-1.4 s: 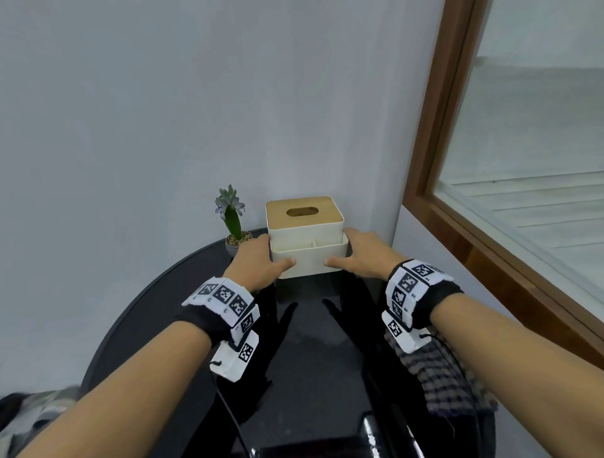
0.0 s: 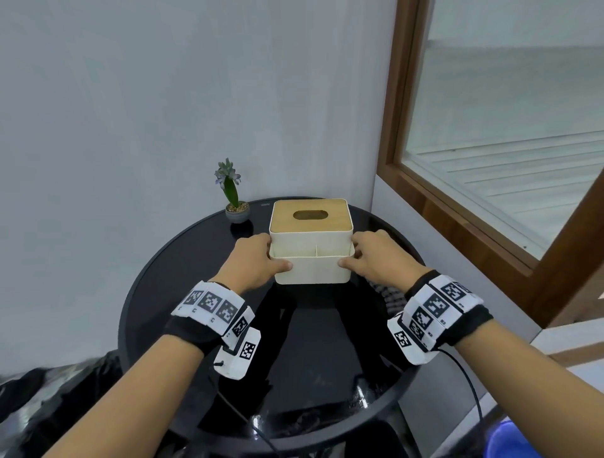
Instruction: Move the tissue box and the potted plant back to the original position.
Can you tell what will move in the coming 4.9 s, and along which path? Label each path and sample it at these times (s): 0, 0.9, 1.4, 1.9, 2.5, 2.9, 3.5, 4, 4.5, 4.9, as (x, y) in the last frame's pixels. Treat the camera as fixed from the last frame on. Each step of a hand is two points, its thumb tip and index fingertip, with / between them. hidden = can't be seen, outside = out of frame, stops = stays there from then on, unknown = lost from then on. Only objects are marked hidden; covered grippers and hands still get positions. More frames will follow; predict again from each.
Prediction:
white tissue box with wooden lid: (311, 240) (311, 254) (313, 254) (312, 256) (309, 250) (310, 240) stops
left hand: (290, 263)/(278, 246) (291, 285)/(276, 254) (295, 283)/(274, 245) (289, 286)/(272, 250) (288, 282)/(271, 245) (296, 270)/(274, 238) (296, 267)/(273, 237) (291, 267)/(266, 230) (254, 255)/(231, 227) (244, 238)/(220, 215)
right hand: (339, 260)/(344, 246) (338, 282)/(348, 258) (331, 286)/(348, 243) (334, 287)/(349, 247) (331, 278)/(346, 241) (336, 263)/(342, 227) (335, 259)/(341, 224) (329, 250)/(339, 210) (286, 238)/(295, 210) (271, 221)/(282, 195)

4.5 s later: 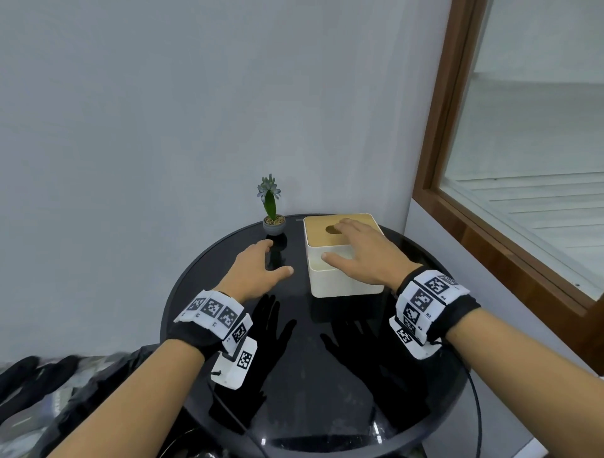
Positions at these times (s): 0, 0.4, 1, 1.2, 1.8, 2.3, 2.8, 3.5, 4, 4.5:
small potted plant with blue flowers: (271, 206) (271, 206) (271, 206) (269, 205) (270, 205) (274, 205) (267, 212) (279, 242) (282, 247) (281, 247)
left hand: (292, 267)/(271, 238) (281, 249)/(260, 226) (279, 234)/(264, 224) (280, 231)/(265, 223) (282, 229)/(269, 222) (285, 233)/(275, 222) (282, 244)/(271, 231) (291, 277)/(278, 260) (295, 281)/(280, 264) (297, 282)/(277, 262)
right hand: (325, 253)/(334, 227) (311, 235)/(321, 212) (306, 228)/(316, 209) (305, 227)/(314, 210) (307, 228)/(312, 215) (308, 231)/(316, 214) (310, 231)/(318, 218) (327, 252)/(338, 231) (332, 264)/(342, 236) (333, 266)/(340, 237)

